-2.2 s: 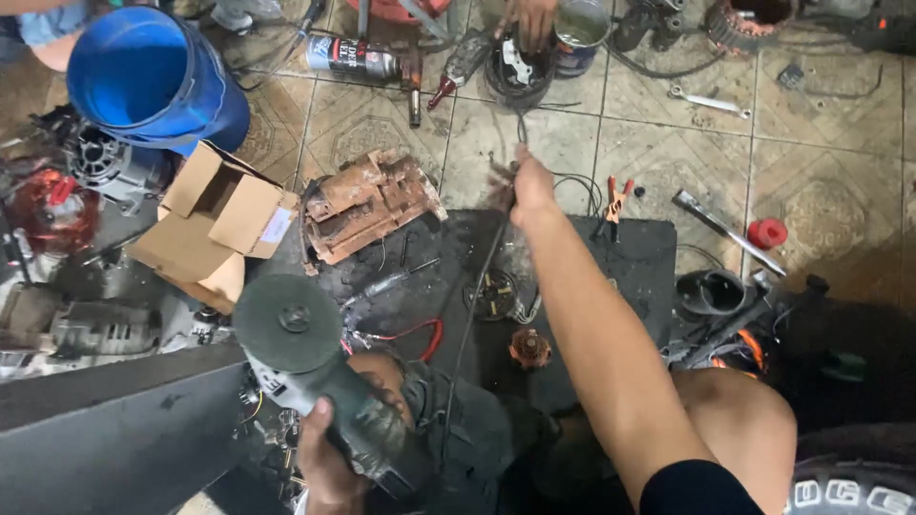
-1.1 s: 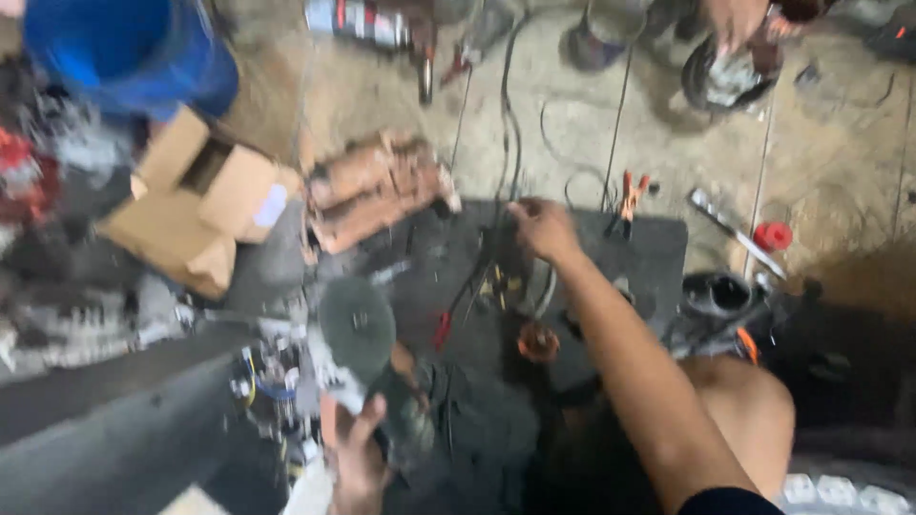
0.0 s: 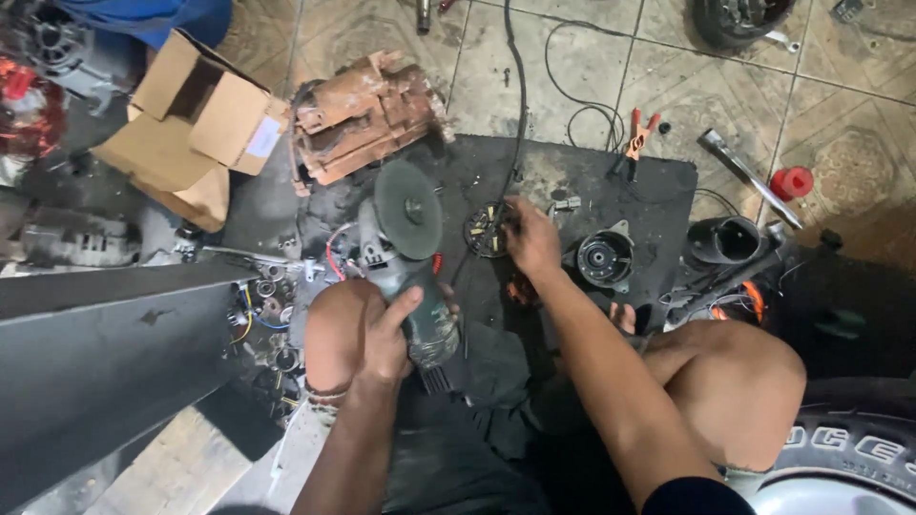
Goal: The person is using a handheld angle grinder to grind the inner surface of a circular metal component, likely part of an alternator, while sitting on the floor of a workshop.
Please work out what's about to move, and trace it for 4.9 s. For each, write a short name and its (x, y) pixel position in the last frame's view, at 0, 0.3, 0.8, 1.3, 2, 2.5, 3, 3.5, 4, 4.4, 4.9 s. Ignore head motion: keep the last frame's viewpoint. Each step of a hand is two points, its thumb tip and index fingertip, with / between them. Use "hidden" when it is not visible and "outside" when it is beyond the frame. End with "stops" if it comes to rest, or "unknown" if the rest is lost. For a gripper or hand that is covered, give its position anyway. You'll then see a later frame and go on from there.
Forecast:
green angle grinder: (412, 279) (418, 261) (313, 288) (528, 308) (472, 254) (470, 230) (416, 216) (413, 222) (401, 211) (393, 216) (365, 214)
round brush holder plate: (490, 230) (530, 215) (670, 284) (601, 273) (514, 225) (529, 186) (529, 183) (529, 183) (529, 183) (520, 187) (754, 302)
left hand: (420, 280)/(440, 276) (432, 275)/(432, 268) (310, 313)/(344, 287) (548, 314)/(513, 285) (499, 250)/(479, 252) (511, 228)/(484, 230) (432, 218)/(432, 210) (416, 214)/(420, 206) (407, 199)/(419, 207) (417, 204)/(389, 206) (403, 253)/(341, 182)
right hand: (505, 229)/(507, 207) (544, 208)/(559, 184) (708, 272)/(748, 255) (610, 264)/(628, 246) (523, 216)/(525, 204) (542, 204)/(548, 179) (451, 308)/(483, 275) (466, 306)/(491, 282) (514, 244)/(552, 211) (519, 194)/(551, 171) (752, 322)/(811, 279)

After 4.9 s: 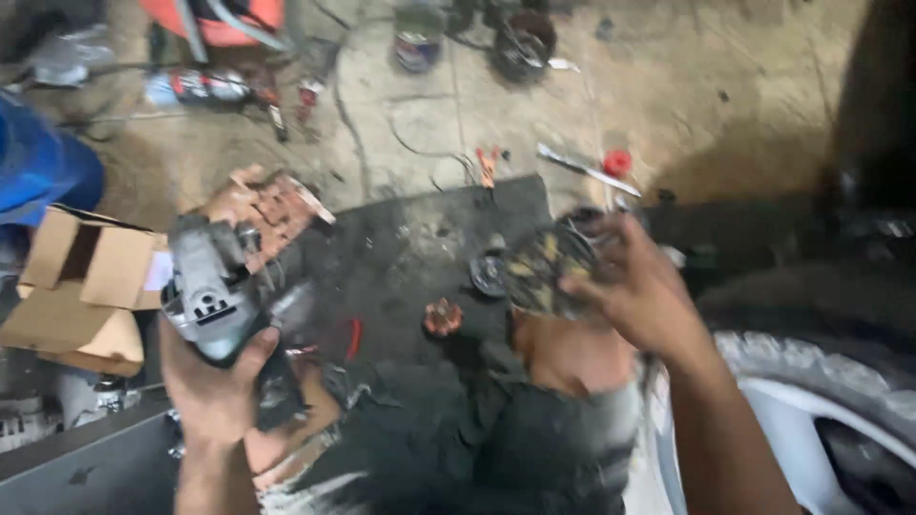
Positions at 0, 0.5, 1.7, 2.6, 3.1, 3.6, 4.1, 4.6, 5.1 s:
green angle grinder: (226, 308) (497, 335) (505, 339) (534, 343) (538, 341) (548, 346) (539, 333) stops
round brush holder plate: (551, 269) (615, 356) (587, 386) stops
left hand: (269, 328)/(198, 289) (499, 406)/(450, 318) (486, 400)/(470, 315) (523, 394)/(516, 306) (528, 380)/(519, 304) (537, 382)/(527, 310) (524, 382)/(516, 305) (521, 383)/(512, 308) (529, 379)/(523, 306)
right hand: (560, 284)/(588, 237) (626, 361)/(651, 328) (595, 369)/(609, 347) (606, 370)/(625, 326) (606, 370)/(622, 325) (610, 370)/(623, 324) (609, 379)/(600, 366) (606, 371)/(628, 338) (606, 371)/(632, 329)

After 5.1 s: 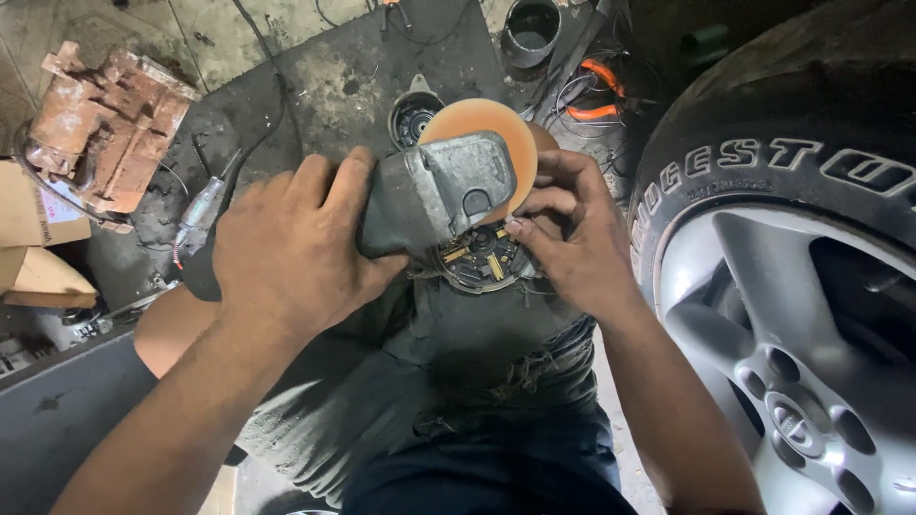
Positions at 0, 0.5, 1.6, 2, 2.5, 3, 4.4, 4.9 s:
green angle grinder: (408, 197) (411, 196) (430, 240) (465, 242) (467, 239) (470, 238) hidden (248, 147)
round brush holder plate: (481, 255) (482, 256) (517, 221) (533, 234) (535, 234) (534, 235) hidden hidden
left hand: (404, 252)/(361, 157) (405, 245)/(363, 158) (457, 278)/(447, 211) (511, 269)/(475, 250) (507, 259)/(472, 245) (510, 258)/(477, 250) unknown
right hand: (505, 226)/(539, 162) (509, 225)/(540, 163) (537, 191)/(543, 174) (549, 188)/(558, 174) stops

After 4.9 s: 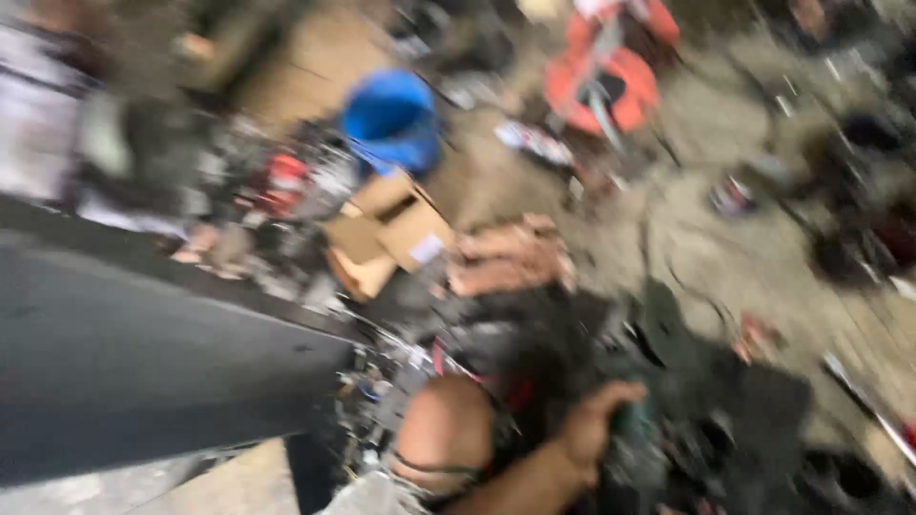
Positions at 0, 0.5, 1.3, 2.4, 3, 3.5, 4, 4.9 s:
green angle grinder: (637, 393) (614, 412) (587, 450) (618, 477) (615, 483) (627, 505) (654, 509) outside
left hand: (637, 390)/(646, 404) (608, 408)/(641, 448) (582, 435)/(611, 466) (617, 468)/(638, 483) (616, 476)/(635, 488) (633, 495)/(645, 513) outside outside

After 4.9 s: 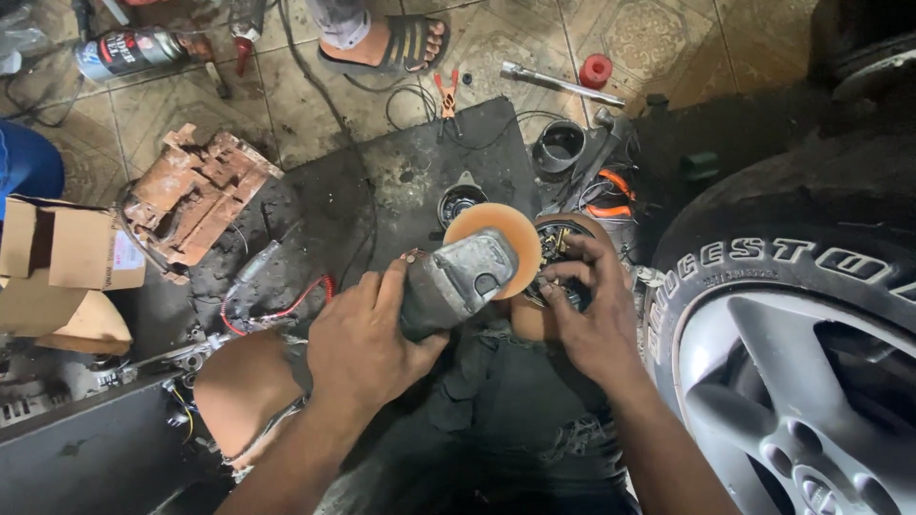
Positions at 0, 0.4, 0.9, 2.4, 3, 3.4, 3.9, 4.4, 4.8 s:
green angle grinder: (441, 289) (456, 286) (466, 273) (444, 254) (389, 306) (434, 320) (483, 338) (515, 346) (527, 348)
round brush holder plate: (561, 260) (565, 260) (563, 260) (554, 266) (555, 298) (562, 293) (581, 289) stops
left hand: (440, 341)/(402, 266) (450, 330)/(417, 255) (453, 329)/(422, 250) (445, 317)/(398, 246) (414, 359)/(370, 311) (460, 361)/(427, 312) (508, 372)/(497, 332) (548, 376)/(528, 360) (564, 378)/(537, 360)
right hand: (546, 283)/(564, 237) (548, 281)/(564, 219) (546, 283)/(570, 212) (547, 290)/(558, 230) (565, 331)/(547, 291) (565, 327)/(558, 318) (587, 320)/(577, 305) (589, 318)/(616, 307) (601, 320)/(623, 312)

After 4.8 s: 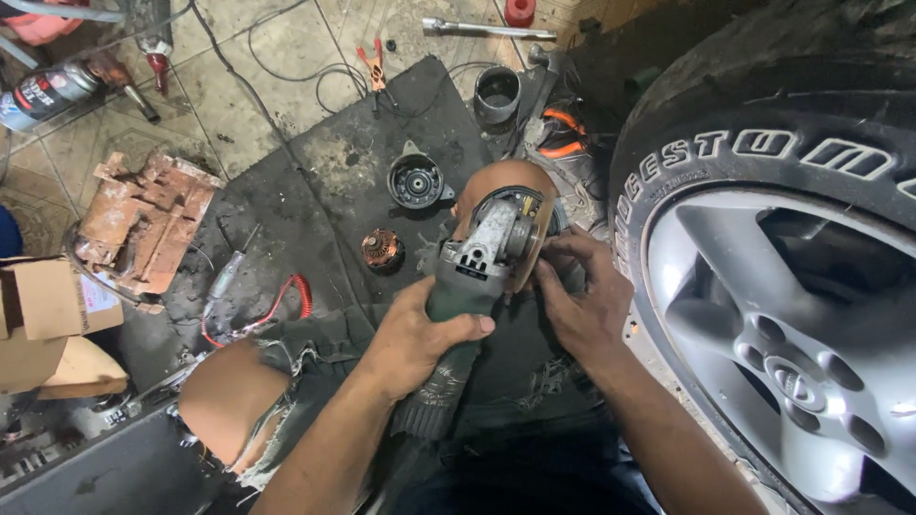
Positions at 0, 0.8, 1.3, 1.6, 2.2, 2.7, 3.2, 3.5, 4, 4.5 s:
green angle grinder: (465, 300) (470, 298) (448, 298) (381, 289) (336, 313) (307, 314) (309, 312) (296, 304) (352, 232) (388, 227)
left hand: (503, 321)/(479, 310) (503, 320)/(482, 305) (482, 325)/(463, 303) (423, 316)/(409, 307) (360, 334)/(362, 318) (329, 323)/(335, 320) (322, 315)/(332, 314) (327, 315)/(330, 314) (383, 298)/(318, 259) (394, 282)/(329, 213)
right hand: (543, 259)/(561, 245) (541, 258)/(554, 246) (539, 257)/(561, 243) (546, 259)/(567, 240) (520, 238)/(482, 208) (519, 229)/(466, 228) (519, 244)/(471, 245) (501, 235)/(473, 209) (499, 211)/(502, 169) (491, 229)/(499, 195)

